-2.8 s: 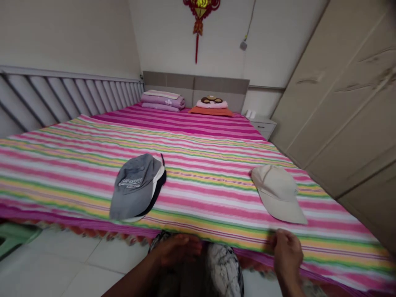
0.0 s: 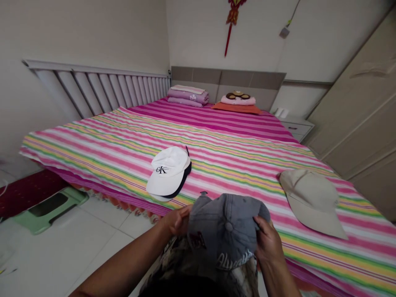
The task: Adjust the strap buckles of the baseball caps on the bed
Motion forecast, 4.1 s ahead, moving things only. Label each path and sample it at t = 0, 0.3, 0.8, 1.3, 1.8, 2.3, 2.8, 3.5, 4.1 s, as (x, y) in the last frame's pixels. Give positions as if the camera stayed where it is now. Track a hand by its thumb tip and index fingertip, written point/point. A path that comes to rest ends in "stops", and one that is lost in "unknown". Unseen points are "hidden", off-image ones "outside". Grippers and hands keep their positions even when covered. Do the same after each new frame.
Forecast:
gray baseball cap: (226, 229) (227, 220) (226, 235) (223, 258) (225, 261) (224, 262) (221, 257) stops
right hand: (253, 214)/(251, 208) (255, 213)/(252, 207) (271, 229)/(259, 228) (271, 245)/(270, 245) (281, 220)/(271, 221) (238, 212)/(238, 218) (243, 210)/(239, 217) (235, 215)/(236, 216) (237, 226)/(243, 221)

